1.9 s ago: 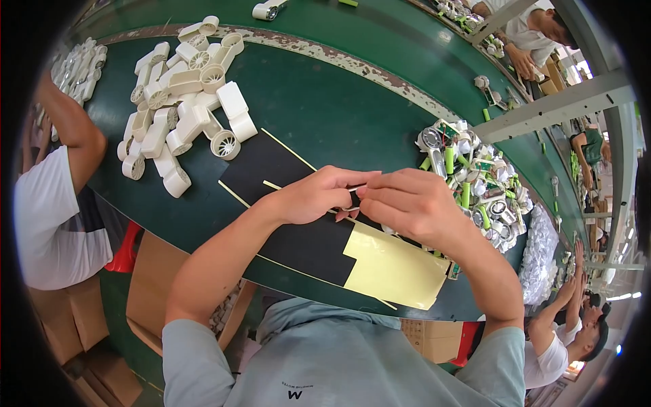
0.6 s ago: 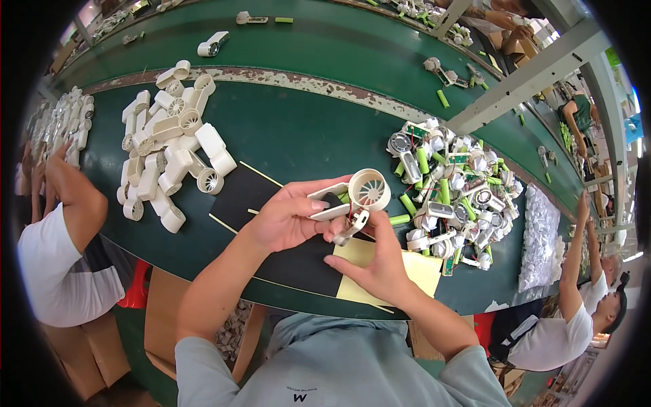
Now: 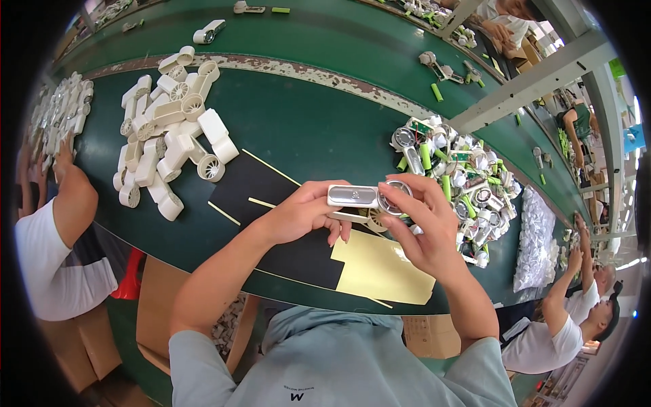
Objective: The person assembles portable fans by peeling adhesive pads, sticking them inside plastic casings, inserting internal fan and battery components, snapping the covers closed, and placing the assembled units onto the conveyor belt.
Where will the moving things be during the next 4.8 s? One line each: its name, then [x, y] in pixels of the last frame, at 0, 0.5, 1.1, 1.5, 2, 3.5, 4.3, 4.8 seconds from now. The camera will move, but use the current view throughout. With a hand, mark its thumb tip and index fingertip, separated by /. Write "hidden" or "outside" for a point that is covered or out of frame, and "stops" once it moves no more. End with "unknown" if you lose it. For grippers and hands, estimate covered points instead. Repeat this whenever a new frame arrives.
white plastic fan casing: [358, 215] [355, 210] [358, 209] [357, 208] [359, 199] [362, 203] [378, 235] [377, 232]
silver fan cover with motor and battery: [366, 196] [360, 193] [365, 193] [362, 194] [363, 188] [377, 209] hidden hidden
left hand: [346, 200]/[366, 198] [363, 210]/[364, 195] [361, 213]/[361, 200] [357, 207]/[361, 191] [357, 204]/[356, 187] [362, 218]/[358, 198] [372, 251]/[370, 216] [372, 247]/[369, 214]
right hand: [385, 220]/[384, 184] [380, 213]/[381, 182] [387, 213]/[383, 183] [386, 220]/[378, 189] [383, 215]/[381, 180] [396, 168]/[373, 183] [420, 208]/[393, 209] [417, 206]/[392, 205]

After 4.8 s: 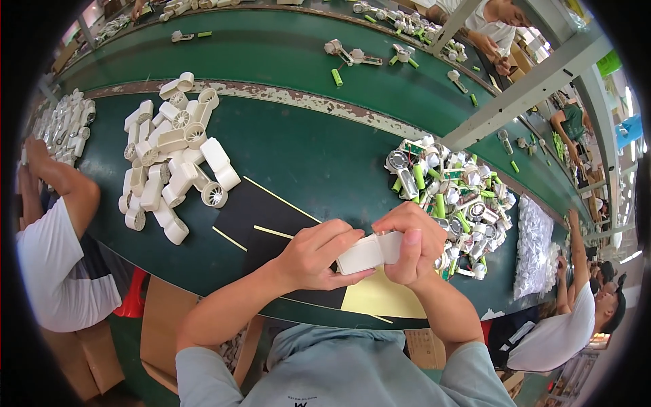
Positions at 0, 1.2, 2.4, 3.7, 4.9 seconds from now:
white plastic fan casing: [370, 252] [416, 77] stops
white plastic fan casing: [220, 163] [225, 146] [355, 217] [350, 206] [347, 210]
silver fan cover with motor and battery: hidden hidden [395, 195] [410, 201] [375, 192]
left hand: [368, 265]/[363, 235] [257, 172]/[260, 140] [330, 203]/[354, 205] [341, 199]/[358, 191] [343, 209]/[352, 194]
right hand: [406, 226]/[384, 226] [357, 88]/[366, 90] [398, 212]/[422, 167] [405, 217]/[430, 202] [367, 285]/[371, 277]

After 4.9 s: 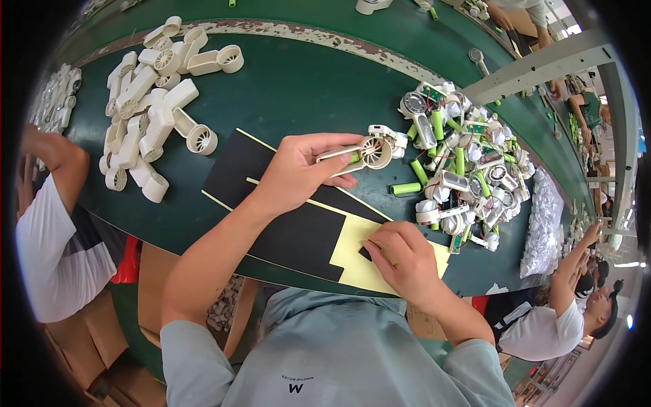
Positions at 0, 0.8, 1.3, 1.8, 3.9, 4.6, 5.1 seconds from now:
white plastic fan casing: [356, 156] [344, 166] [326, 166] [345, 161] [371, 171] [380, 187] [371, 170]
silver fan cover with motor and battery: [390, 138] [392, 138] [388, 133] [348, 131] [357, 197] hidden hidden
black adhesive pad: [366, 251] [344, 166] [335, 166] [325, 165] hidden hidden hidden
left hand: [351, 156]/[362, 139] [339, 143]/[367, 148] [343, 164]/[370, 152] [299, 163]/[334, 145] [369, 204]/[362, 167] [370, 211]/[369, 173] [339, 137]/[354, 200]
right hand: [373, 247]/[378, 239] [366, 176]/[361, 161] [357, 168]/[348, 159] [397, 155]/[348, 139] [389, 142]/[375, 159] [399, 157]/[382, 167] [381, 185]/[379, 152]

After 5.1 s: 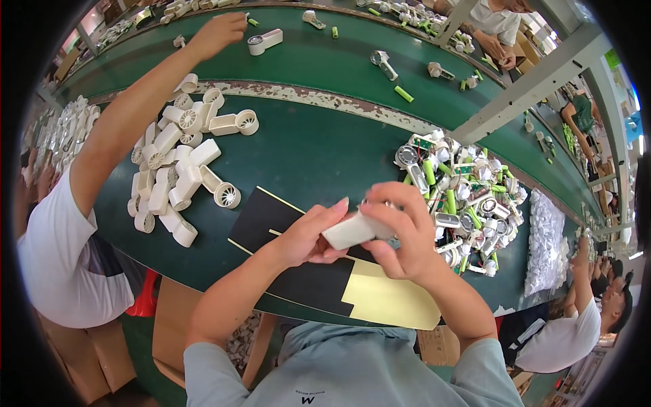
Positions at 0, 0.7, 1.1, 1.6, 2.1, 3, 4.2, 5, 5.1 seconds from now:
white plastic fan casing: [356, 230] [361, 245] [359, 245] [328, 190] [387, 71] stops
white plastic fan casing: [233, 123] [233, 123] [233, 123] [233, 123] [233, 123] [306, 142] [355, 222] [367, 204] [366, 204]
silver fan cover with motor and battery: [384, 64] [384, 64] [384, 64] [384, 64] [384, 64] [329, 205] [382, 206] [379, 195] [379, 196]
left hand: [339, 194]/[356, 245] [372, 260]/[365, 225] [367, 256]/[361, 224] [351, 207]/[341, 175] [275, 151]/[254, 114] [319, 148]/[315, 142] [362, 195]/[388, 201] [367, 206]/[377, 186] [364, 206]/[377, 188]
right hand: [374, 232]/[370, 207] [405, 214]/[382, 221] [399, 204]/[377, 213] [361, 203]/[355, 163] [384, 94]/[388, 79] [344, 209]/[341, 183] [381, 209]/[380, 177] [343, 310]/[342, 303] [344, 310]/[343, 302]

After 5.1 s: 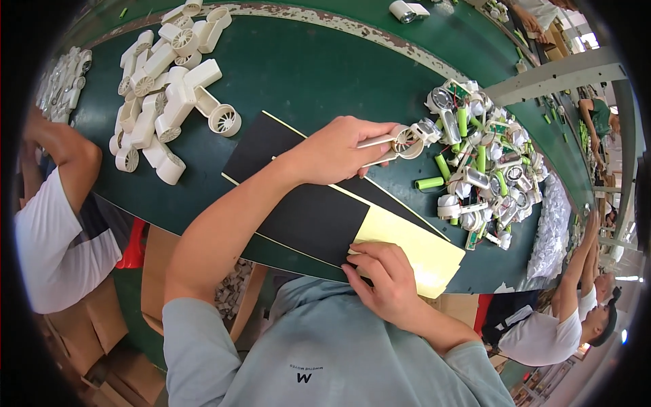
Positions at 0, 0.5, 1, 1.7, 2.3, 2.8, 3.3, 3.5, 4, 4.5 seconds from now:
white plastic fan casing: [392, 146] [388, 144] [388, 144] [379, 143] [370, 148] [402, 147] [395, 151] [395, 151] [390, 142] [389, 144]
silver fan cover with motor and battery: [426, 131] [426, 132] [430, 129] [422, 119] [403, 110] [452, 105] [445, 104] [418, 115] stops
black adhesive pad: [352, 266] [352, 276] [391, 235] [400, 154] hidden hidden [385, 141] hidden hidden hidden
left hand: [391, 146]/[404, 130] [387, 143]/[401, 128] [386, 144]/[398, 127] [375, 114]/[398, 137] [375, 135]/[398, 152] [379, 153]/[414, 124] [406, 167]/[408, 135] [411, 158]/[396, 149] [407, 146]/[399, 139] [408, 145]/[406, 128]
right hand: [352, 267]/[354, 258] [360, 276]/[360, 265] [394, 243]/[396, 228] [408, 167]/[410, 151] [388, 155]/[382, 145] [468, 121]/[448, 101] [453, 134]/[454, 110] [427, 147]/[434, 120] [427, 157]/[428, 129] [433, 154]/[430, 126]

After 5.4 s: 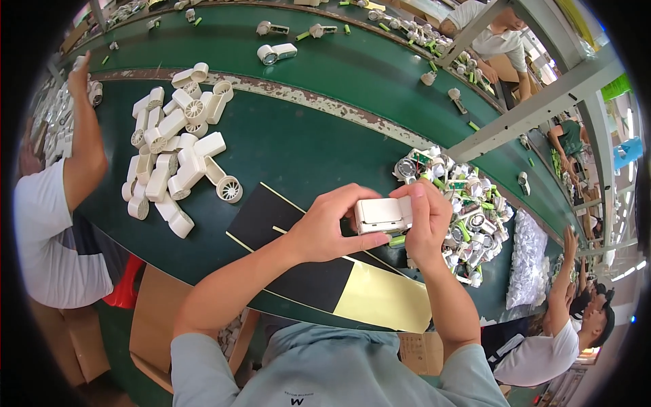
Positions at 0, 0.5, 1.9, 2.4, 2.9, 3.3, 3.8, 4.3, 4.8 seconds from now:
white plastic fan casing: [384, 213] [387, 221] [404, 234] [370, 172] [385, 67] stops
white plastic fan casing: [209, 146] [209, 146] [209, 146] [209, 146] [228, 145] [244, 145] [266, 145] [348, 172] [385, 230]
silver fan cover with motor and battery: [457, 100] [457, 100] [457, 100] [457, 100] [457, 100] [449, 47] [476, 89] [481, 159] [446, 202]
left hand: [385, 241]/[381, 200] [382, 245]/[377, 214] [385, 261]/[383, 223] [356, 196]/[349, 162] [254, 145]/[240, 122] [246, 151]/[235, 122] [276, 161]/[268, 124] [345, 211]/[351, 165] [362, 275]/[390, 187]
right hand: [419, 186]/[398, 198] [422, 189]/[396, 203] [430, 214]/[407, 217] [370, 190]/[372, 154] [417, 98]/[424, 85] [411, 110]/[416, 95] [413, 123]/[411, 112] [472, 169]/[481, 138] [444, 210]/[454, 175]

